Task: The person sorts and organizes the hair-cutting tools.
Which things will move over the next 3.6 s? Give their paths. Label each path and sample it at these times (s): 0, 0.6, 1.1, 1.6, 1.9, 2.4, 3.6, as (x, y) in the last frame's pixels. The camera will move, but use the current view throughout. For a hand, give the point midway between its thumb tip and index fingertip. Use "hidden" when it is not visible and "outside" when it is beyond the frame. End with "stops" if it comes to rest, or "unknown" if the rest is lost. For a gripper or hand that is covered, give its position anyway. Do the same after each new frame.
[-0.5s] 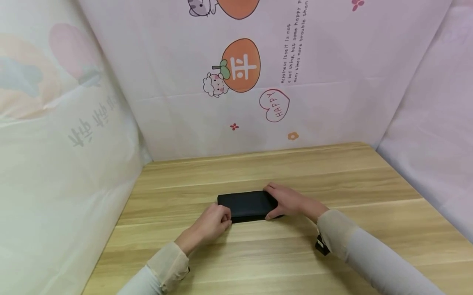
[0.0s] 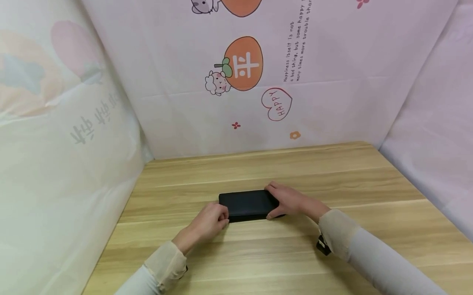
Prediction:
left hand: (232, 221) (229, 220) (226, 219) (223, 217) (222, 215) (220, 212) (219, 205)

